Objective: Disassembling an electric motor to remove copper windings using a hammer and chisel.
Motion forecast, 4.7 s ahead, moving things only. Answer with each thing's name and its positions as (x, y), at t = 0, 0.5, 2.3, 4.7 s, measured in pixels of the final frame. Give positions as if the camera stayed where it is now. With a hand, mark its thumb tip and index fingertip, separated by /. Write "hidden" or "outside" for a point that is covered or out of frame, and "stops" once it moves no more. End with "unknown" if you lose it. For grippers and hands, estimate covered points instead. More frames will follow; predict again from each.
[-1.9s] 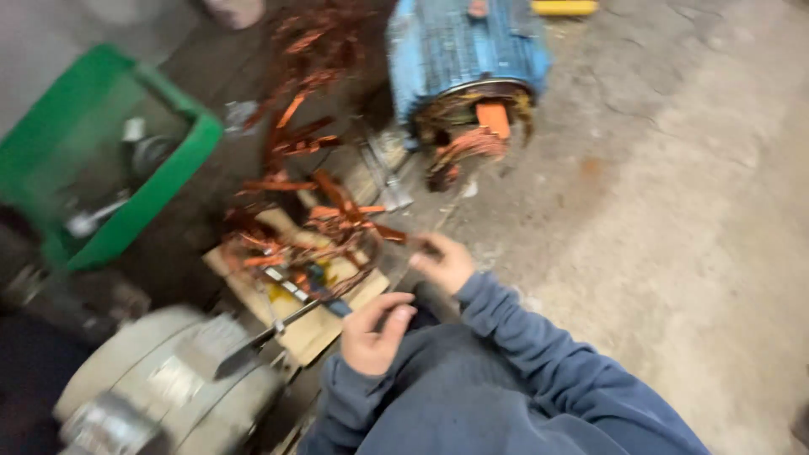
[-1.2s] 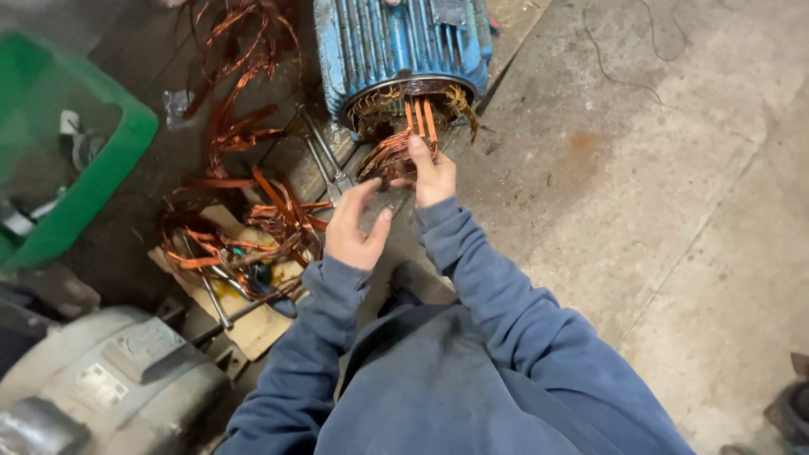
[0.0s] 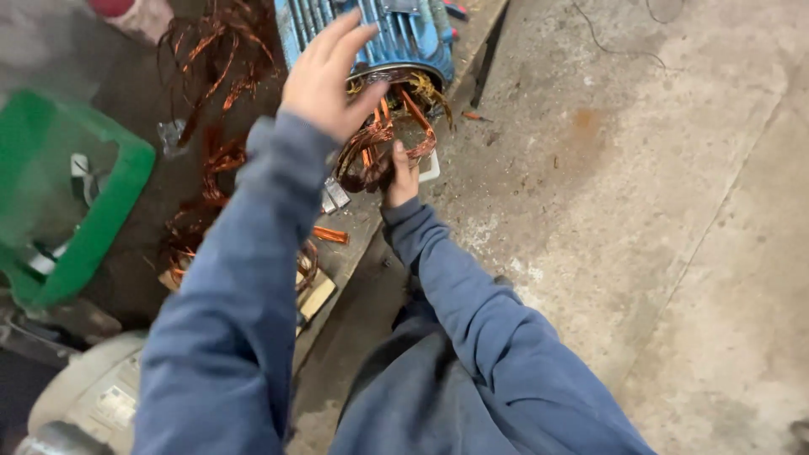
copper winding bundle: (382, 149) (399, 154) (400, 168) (439, 177)
left hand: (374, 81)/(362, 27) (416, 62)/outside unknown
right hand: (403, 146)/(389, 165) (450, 159)/(419, 158) (378, 187)/(383, 159) (404, 209)/(406, 158)

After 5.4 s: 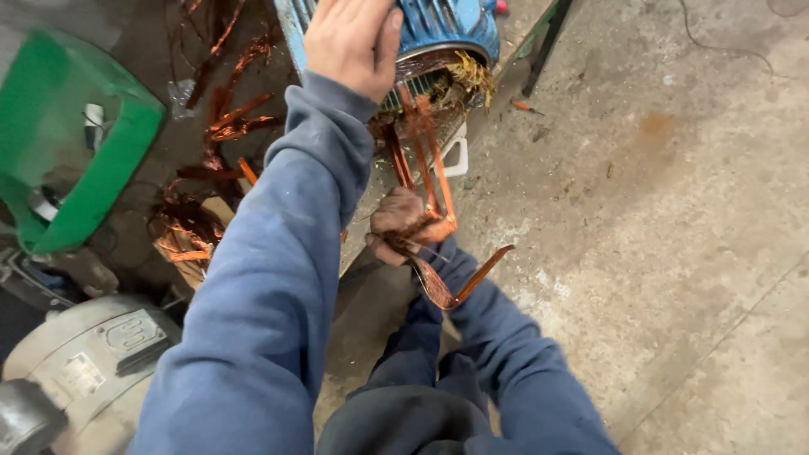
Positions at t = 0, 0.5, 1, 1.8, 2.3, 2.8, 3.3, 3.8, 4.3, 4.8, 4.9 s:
copper winding bundle: (427, 227) (518, 333) (547, 363) (188, 192) (133, 169) stops
blue finned electric motor housing: (398, 38) (351, 28) (302, 19) stops
right hand: (379, 232)/(396, 228) (477, 362)/(477, 358) (529, 390)/(537, 390) (166, 277)/(138, 245) (321, 220)/(310, 193) (625, 284)/(633, 280) (591, 252)/(587, 236) (575, 338)/(599, 308) (559, 385)/(557, 381) (583, 359)/(583, 362) (584, 355)/(583, 357)

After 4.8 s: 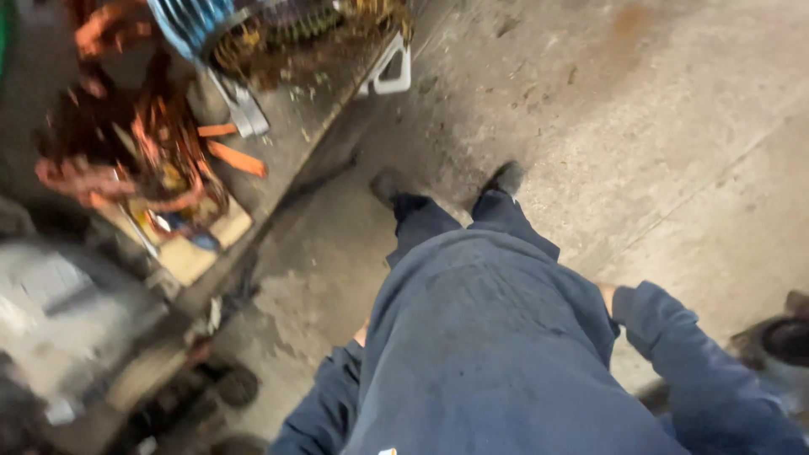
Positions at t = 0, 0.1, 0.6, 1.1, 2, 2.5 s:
blue finned electric motor housing: (278, 25) (278, 25) (278, 25) (278, 25) (278, 25) outside
left hand: (372, 312)/(392, 307) (383, 323)/(401, 316) (431, 330)/(438, 324) (389, 308)/(391, 298) (252, 45)/(218, 22) outside
right hand: (570, 298)/(570, 300) (572, 295)/(571, 296) (600, 283)/(591, 282) (583, 271)/(570, 264) outside outside

